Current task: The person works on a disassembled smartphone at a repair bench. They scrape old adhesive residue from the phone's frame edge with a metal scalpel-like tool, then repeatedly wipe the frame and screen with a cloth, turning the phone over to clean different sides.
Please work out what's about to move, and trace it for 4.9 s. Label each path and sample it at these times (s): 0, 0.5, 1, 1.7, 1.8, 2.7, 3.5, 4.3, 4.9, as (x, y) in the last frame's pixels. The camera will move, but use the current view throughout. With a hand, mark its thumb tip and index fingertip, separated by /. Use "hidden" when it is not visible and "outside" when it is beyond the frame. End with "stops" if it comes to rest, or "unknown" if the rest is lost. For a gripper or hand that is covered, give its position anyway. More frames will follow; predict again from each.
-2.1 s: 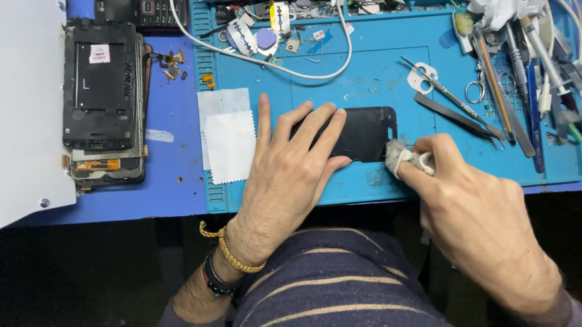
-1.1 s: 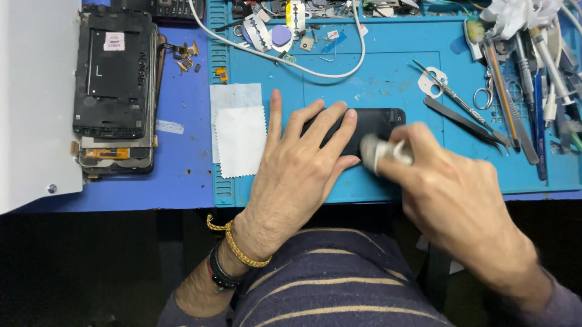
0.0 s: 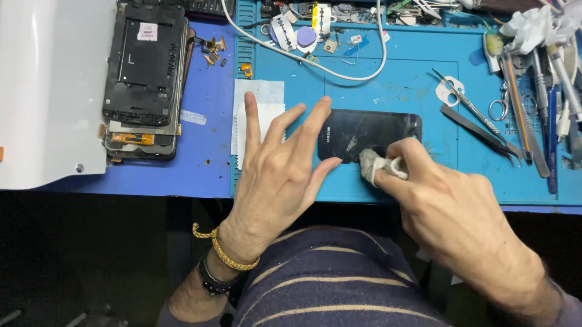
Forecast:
dirty white wiping cloth: (379, 167) (385, 124) (389, 128) (362, 162) (379, 138) (355, 126) (339, 159) (344, 131) (341, 145)
left hand: (337, 165)/(325, 96) (335, 164)/(326, 109) (333, 166)/(326, 116) (329, 165)/(325, 112) (327, 165)/(324, 111) (324, 168)/(315, 106) (329, 188)/(316, 107) (346, 189)/(310, 99) (345, 187)/(309, 96)
right hand: (409, 179)/(381, 156) (415, 152)/(386, 134) (412, 167)/(378, 148) (394, 175)/(362, 156) (398, 173)/(366, 157) (381, 159)/(351, 143) (361, 182)/(333, 165) (367, 158)/(342, 140) (368, 170)/(341, 151)

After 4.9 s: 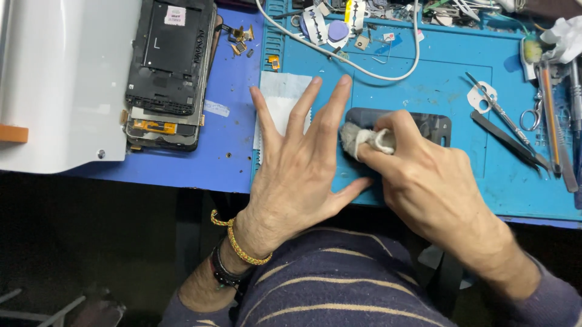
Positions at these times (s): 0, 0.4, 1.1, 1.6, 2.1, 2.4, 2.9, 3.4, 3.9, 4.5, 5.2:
black Samsung phone screen panel: (397, 138) (397, 138) (397, 138) (397, 138) (397, 138) (402, 135) (408, 135) (433, 150) (397, 143) (386, 105) (405, 133)
dirty white wiping cloth: (364, 142) (379, 148) (372, 128) (367, 161) (377, 135) (489, 166) (489, 170) (471, 221) (479, 164) (452, 166) (464, 147)
left hand: (365, 186)/(340, 89) (367, 187)/(338, 87) (366, 188)/(344, 91) (362, 188)/(343, 91) (373, 188)/(346, 89) (377, 172)/(366, 96) (403, 166)/(424, 98) (479, 221)/(524, 196) (424, 136)/(417, 114) (408, 94)/(390, 74) (431, 122)/(427, 96)
right hand: (390, 170)/(364, 149) (399, 176)/(368, 156) (400, 161)/(373, 142) (397, 180)/(365, 159) (410, 164)/(381, 136) (476, 199)/(467, 173) (468, 183)/(479, 165) (479, 162)/(457, 153) (476, 156)/(467, 140) (436, 159)/(440, 149) (443, 137)/(444, 133)

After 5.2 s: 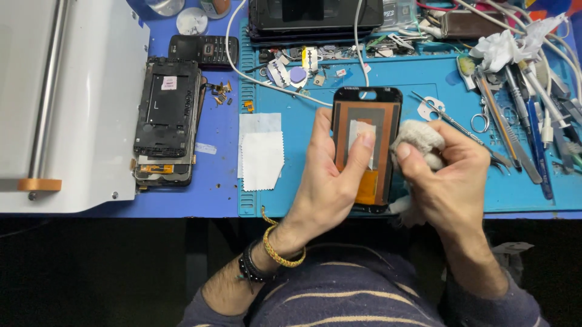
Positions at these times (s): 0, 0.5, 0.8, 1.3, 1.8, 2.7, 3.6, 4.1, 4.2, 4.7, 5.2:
black Samsung phone screen panel: (366, 150) (330, 126) (362, 161) (365, 171) (371, 179) (340, 143) (330, 136) (334, 130) (336, 138) (329, 147) (321, 129)
dirty white wiping cloth: (418, 154) (391, 170) (418, 129) (421, 131) (437, 143) (415, 183) (414, 177) (412, 189) (416, 200) (413, 190) (443, 182)
left hand: (369, 136)/(363, 117) (330, 114)/(325, 106) (367, 148)/(360, 131) (369, 154)/(363, 134) (381, 167)/(373, 155) (373, 145)/(368, 178) (376, 133)/(378, 135) (369, 139)/(368, 163) (367, 144)/(364, 169) (377, 153)/(371, 162) (355, 127)/(354, 162)
right hand: (398, 149)/(400, 145) (372, 177)/(373, 172) (400, 127)/(401, 123) (399, 136)/(401, 134) (421, 140)/(421, 137) (402, 164)/(397, 165) (403, 144)/(391, 143) (394, 155)/(388, 164) (388, 166)/(384, 172) (400, 151)/(396, 159) (448, 123)/(412, 130)

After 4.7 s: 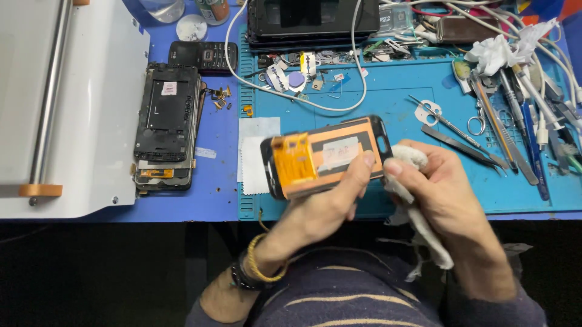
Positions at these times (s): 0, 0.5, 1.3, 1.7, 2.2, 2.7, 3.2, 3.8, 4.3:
black Samsung phone screen panel: (327, 157) (319, 139) (325, 147) (328, 147) (329, 142) (333, 154) (313, 140) (306, 134) (326, 158)
dirty white wiping cloth: (411, 200) (441, 191) (401, 199) (413, 197) (415, 207) (405, 191) (386, 197) (401, 184) (391, 181)
left hand: (374, 164)/(368, 173) (352, 139)/(352, 173) (369, 146)/(373, 150) (363, 142)/(372, 146) (355, 150)/(359, 175) (377, 153)/(382, 155) (353, 134)/(363, 148) (344, 135)/(349, 158) (372, 153)/(375, 152)
right hand: (398, 161)/(394, 168) (444, 133)/(410, 140) (389, 156)/(385, 165) (386, 163)/(376, 164) (382, 188)/(364, 175) (390, 153)/(381, 154) (371, 168)/(370, 179) (411, 139)/(381, 133) (380, 148)/(369, 143)

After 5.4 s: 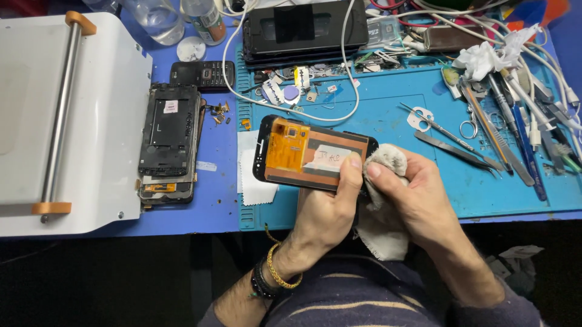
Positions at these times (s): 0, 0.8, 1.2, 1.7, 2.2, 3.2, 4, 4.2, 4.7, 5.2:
black Samsung phone screen panel: (316, 157) (329, 146) (287, 132) (298, 132) (295, 146) (308, 158) (303, 149) (313, 165) (305, 155) (317, 164)
dirty white wiping cloth: (383, 200) (395, 217) (399, 184) (370, 196) (364, 202) (376, 184) (377, 190) (379, 183) (388, 176) (538, 121)
left hand: (355, 163)/(363, 174) (355, 165)/(361, 174) (306, 134)/(323, 145) (332, 141)/(343, 155) (335, 145)/(344, 158) (342, 157)/(354, 168) (341, 151)/(353, 158) (350, 158)/(358, 162) (337, 152)/(353, 169) (351, 169)/(361, 200)
right hand: (375, 164)/(362, 161) (371, 193)/(357, 187) (413, 141)/(390, 141) (369, 157)/(353, 152) (359, 163)/(349, 161) (367, 152)/(358, 147) (368, 164)/(361, 152) (373, 155)/(368, 148) (405, 138)/(392, 136) (512, 134)/(536, 120)

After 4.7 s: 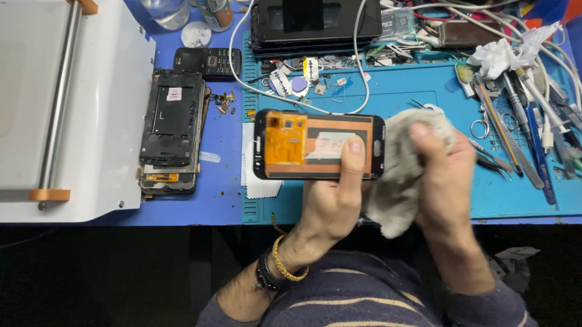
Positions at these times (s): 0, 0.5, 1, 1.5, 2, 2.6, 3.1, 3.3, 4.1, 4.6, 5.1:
black Samsung phone screen panel: (319, 145) (330, 155) (361, 174) (372, 172) (375, 170) (371, 166) (367, 170) stops
dirty white wiping cloth: (404, 170) (563, 118) outside outside outside hidden hidden hidden hidden hidden hidden
metal scalpel-like scraper: (462, 136) (462, 136) (474, 129) (535, 148) (493, 190) (470, 199) (460, 194) (458, 193) (461, 182) stops
left hand: (354, 144)/(368, 162) (365, 162)/(374, 193) (430, 249)/(461, 252) (390, 197)/(380, 151) (384, 192)/(387, 158) (381, 187)/(381, 156) (379, 192)/(378, 160) stops
right hand: (423, 132)/(410, 129) (533, 131)/(559, 116) (475, 137)/(480, 128) (527, 142)/(509, 155) (439, 177)/(464, 178) (424, 184)/(450, 183) (416, 182)/(435, 178) (408, 178)/(429, 176) (415, 170)/(437, 175) stops

